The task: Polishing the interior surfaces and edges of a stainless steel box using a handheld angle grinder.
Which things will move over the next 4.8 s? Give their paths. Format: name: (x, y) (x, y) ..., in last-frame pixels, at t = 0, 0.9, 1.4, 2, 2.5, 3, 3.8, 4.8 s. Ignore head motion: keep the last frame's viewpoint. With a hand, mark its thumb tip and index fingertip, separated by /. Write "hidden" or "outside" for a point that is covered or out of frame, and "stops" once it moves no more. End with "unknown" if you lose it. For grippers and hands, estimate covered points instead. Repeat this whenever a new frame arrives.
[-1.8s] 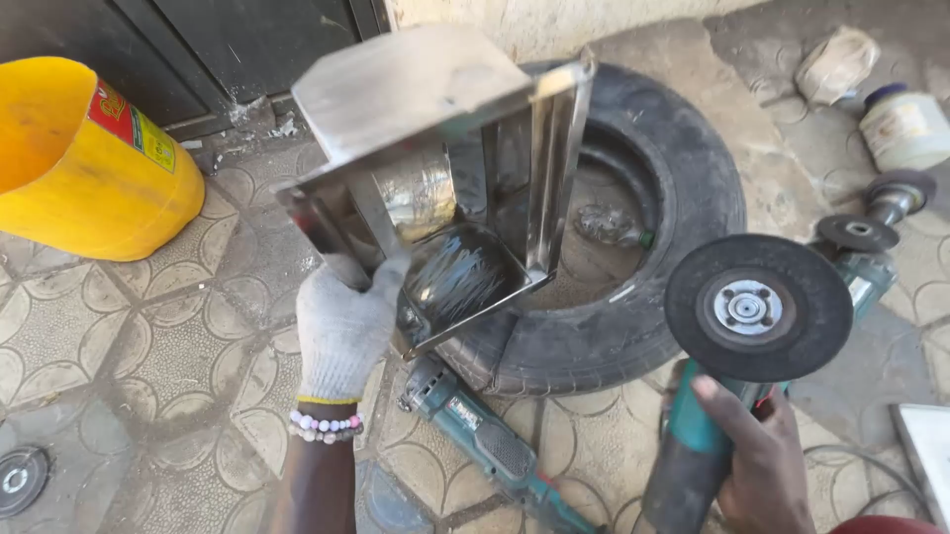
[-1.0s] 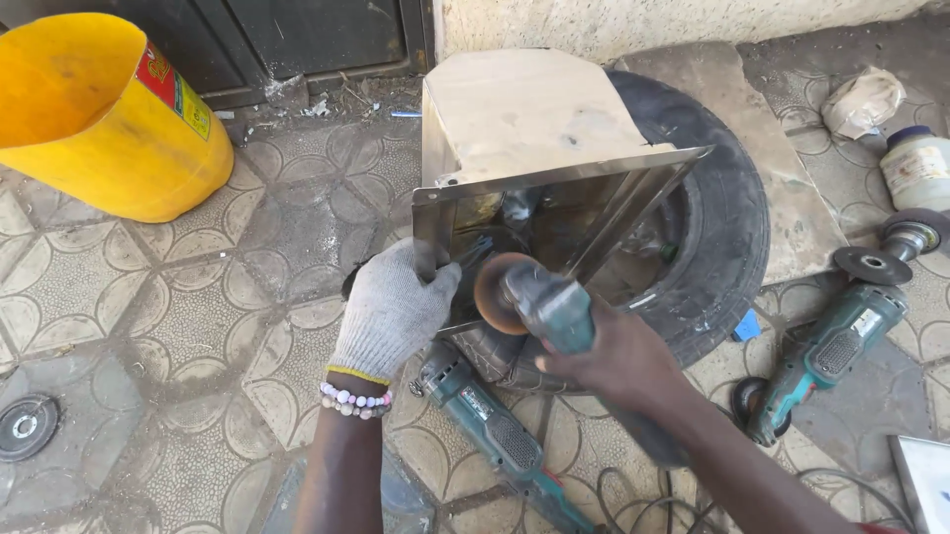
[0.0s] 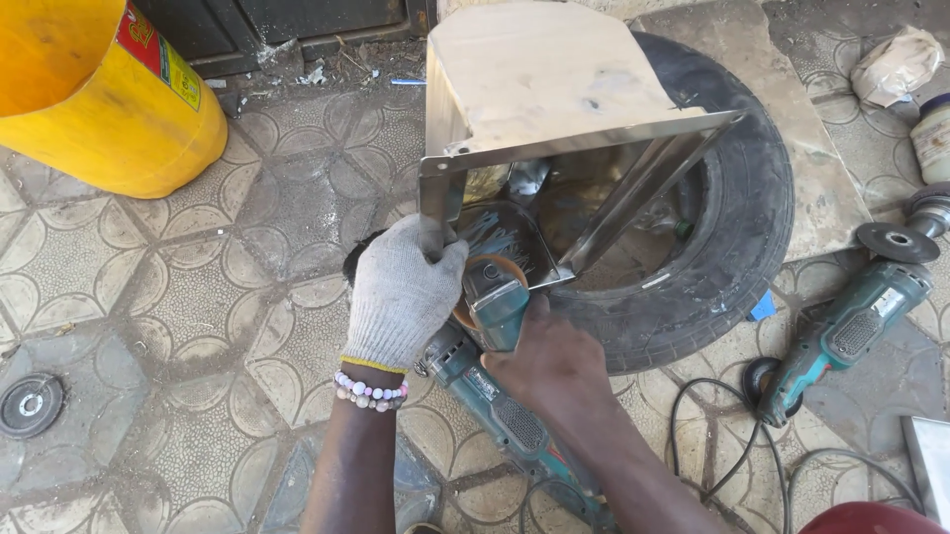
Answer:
stainless steel box: (552, 144) (560, 141) (571, 141) (511, 154) (544, 206) (541, 210) (587, 191) (597, 182)
teal angle grinder with orange polishing disc: (520, 329) (539, 321) (556, 301) (557, 359) (607, 389) (600, 383) (603, 321) (595, 319)
left hand: (466, 242)/(448, 246) (470, 243)/(450, 245) (470, 239)/(455, 243) (458, 262)/(429, 311) (493, 318)/(486, 356) (489, 319)/(468, 394) (511, 297)/(502, 305) (527, 295)/(510, 300)
right hand: (489, 352)/(528, 335) (496, 337)/(541, 322) (519, 318)/(549, 299) (517, 369)/(557, 351) (574, 407)/(595, 385) (564, 404)/(594, 362) (597, 340)/(624, 313) (533, 330)/(584, 293)

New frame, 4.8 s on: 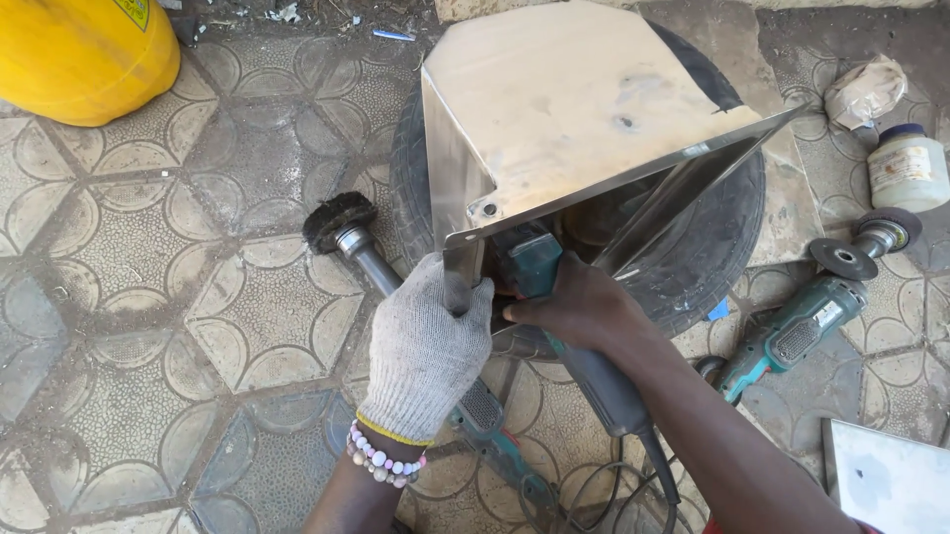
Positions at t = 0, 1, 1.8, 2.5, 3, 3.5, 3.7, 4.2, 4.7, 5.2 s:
stainless steel box: (582, 163) (585, 156) (569, 145) (569, 163) (551, 165) (526, 165) (536, 162) (546, 158) (565, 153) (572, 152)
teal angle grinder with orange polishing disc: (561, 304) (564, 297) (556, 301) (539, 289) (511, 289) (509, 280) (529, 280) (527, 297) (548, 303) (544, 282)
left hand: (497, 273)/(479, 277) (488, 267)/(468, 284) (475, 250)/(451, 257) (468, 250)/(450, 272) (472, 255)/(453, 286) (461, 281)/(433, 315) (462, 278)/(437, 307) (479, 254)/(457, 272) stops
right hand: (499, 310)/(553, 277) (497, 307)/(559, 277) (505, 318)/(558, 276) (520, 309)/(549, 288) (489, 311)/(517, 280) (490, 297)/(516, 275) (482, 274)/(536, 251) (476, 304)/(527, 271) (497, 314)/(552, 287) (484, 288)/(542, 257)

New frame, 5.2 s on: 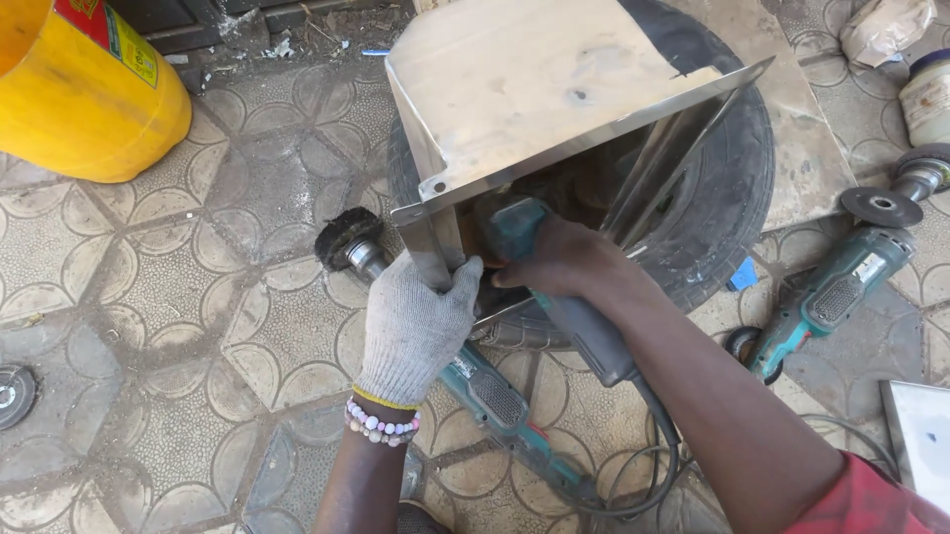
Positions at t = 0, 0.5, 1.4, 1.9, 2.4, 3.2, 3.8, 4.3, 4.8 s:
teal angle grinder with orange polishing disc: (549, 270) (557, 251) (558, 268) (570, 275) (558, 299) (568, 255) (570, 281) (591, 312) (573, 306)
right hand: (488, 284)/(547, 246) (509, 262)/(559, 221) (499, 283)/(559, 246) (516, 287)/(572, 250) (522, 319)/(559, 281) (520, 262)/(574, 229) (504, 293)/(570, 264) (529, 308)/(593, 287) (528, 322)/(584, 292)

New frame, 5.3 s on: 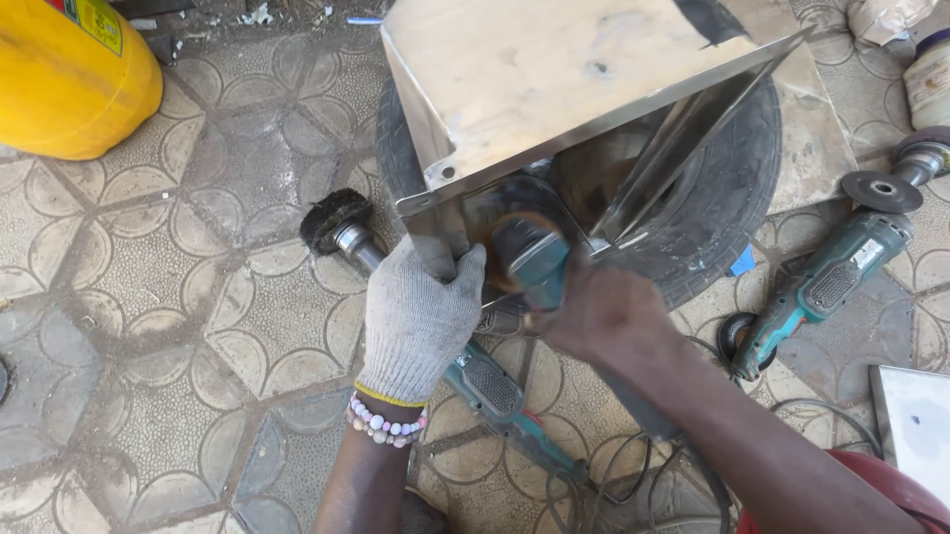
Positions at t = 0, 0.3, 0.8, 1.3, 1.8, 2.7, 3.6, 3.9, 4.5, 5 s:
stainless steel box: (567, 122) (564, 120) (552, 102) (388, 180) (392, 208) (509, 196) (520, 177) (514, 181) (512, 190) (506, 184)
teal angle grinder with orange polishing disc: (567, 304) (560, 313) (576, 310) (707, 304) (712, 344) (700, 354) (611, 232) (537, 329) (601, 247) (612, 254)
left hand: (475, 229)/(457, 256) (475, 228)/(458, 253) (469, 225)/(456, 244) (443, 255)/(433, 269) (467, 271)/(486, 275) (416, 144)/(436, 132) (488, 214)/(496, 211) (552, 194)/(501, 188) (518, 186)/(474, 208) (434, 229)/(402, 223)
right hand: (540, 309)/(582, 279) (538, 322)/(577, 289) (533, 314)/(578, 289) (645, 298)/(659, 289) (657, 353)/(662, 343) (652, 374)/(656, 337) (549, 247)/(610, 195) (466, 300)/(489, 281) (548, 250)/(604, 217) (553, 254)/(602, 225)

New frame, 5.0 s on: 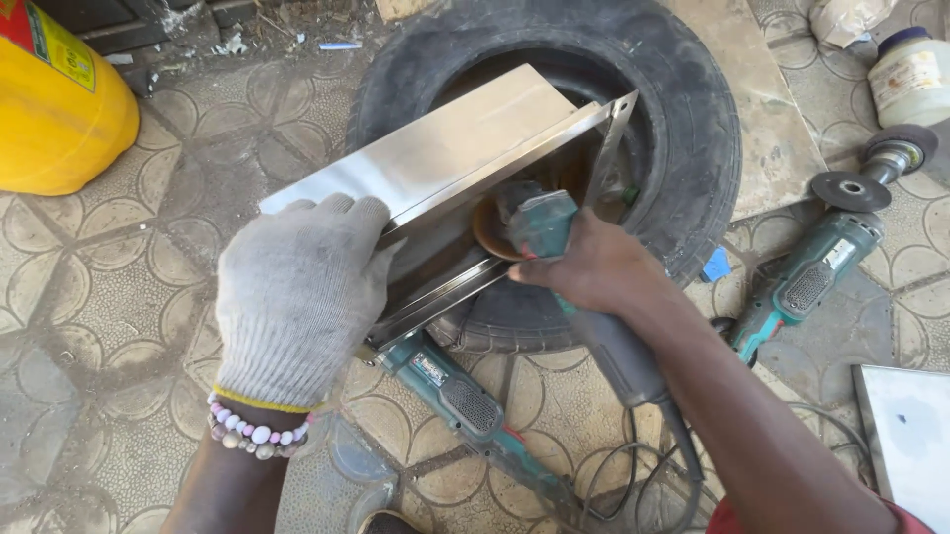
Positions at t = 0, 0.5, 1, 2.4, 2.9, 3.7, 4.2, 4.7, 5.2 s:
stainless steel box: (457, 205) (522, 228) (526, 227) (526, 231) (541, 220) (537, 218) (531, 230) (526, 211) (532, 216)
teal angle grinder with orange polishing disc: (572, 267) (637, 313) (662, 301) (555, 345) (496, 369) (493, 361) (513, 333) (604, 260) (530, 281)
left hand: (388, 253)/(355, 249) (434, 283)/(444, 272) (433, 292)/(454, 271) (486, 227)/(459, 252) (486, 220)/(464, 228) (483, 227)/(449, 245) (476, 268)/(456, 267) (420, 239)/(426, 220) (433, 222)/(434, 197)
right hand: (511, 271)/(562, 239) (567, 311)/(616, 287) (591, 292)/(616, 275) (513, 370)/(563, 266) (469, 406)/(506, 307) (457, 381)/(486, 321) (469, 367)/(489, 296) (552, 290)/(608, 235) (481, 319)/(532, 280)

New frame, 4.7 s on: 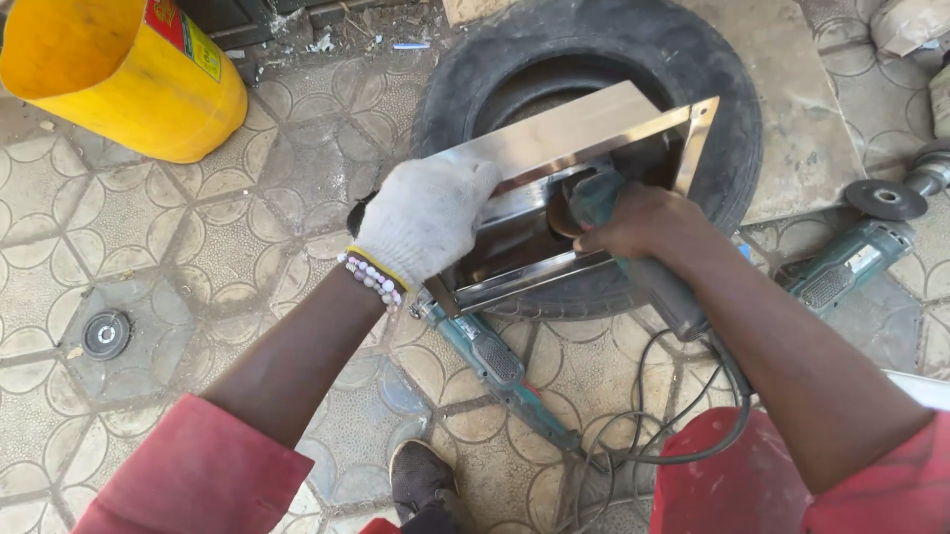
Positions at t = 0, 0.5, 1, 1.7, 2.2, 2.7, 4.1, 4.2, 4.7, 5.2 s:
teal angle grinder with orange polishing disc: (623, 237) (557, 248) (601, 234) (569, 252) (568, 244) (497, 269) (514, 272) (526, 255) (619, 228) (622, 224)
left hand: (470, 206)/(476, 192) (482, 194)/(484, 175) (500, 192)/(490, 183) (514, 170)/(498, 174) (510, 180)/(494, 182) (513, 177)/(500, 175) (506, 173)/(489, 179) (505, 171)/(486, 183) (515, 164)/(493, 189) (513, 168)/(490, 194)
right hand: (575, 258)/(631, 217) (513, 273)/(559, 249) (556, 249)/(607, 229) (531, 279)/(568, 253) (541, 270)/(577, 235) (460, 273)/(498, 237) (475, 291)/(505, 241) (495, 297)/(513, 238) (567, 240)/(632, 208) (585, 235)/(634, 198)

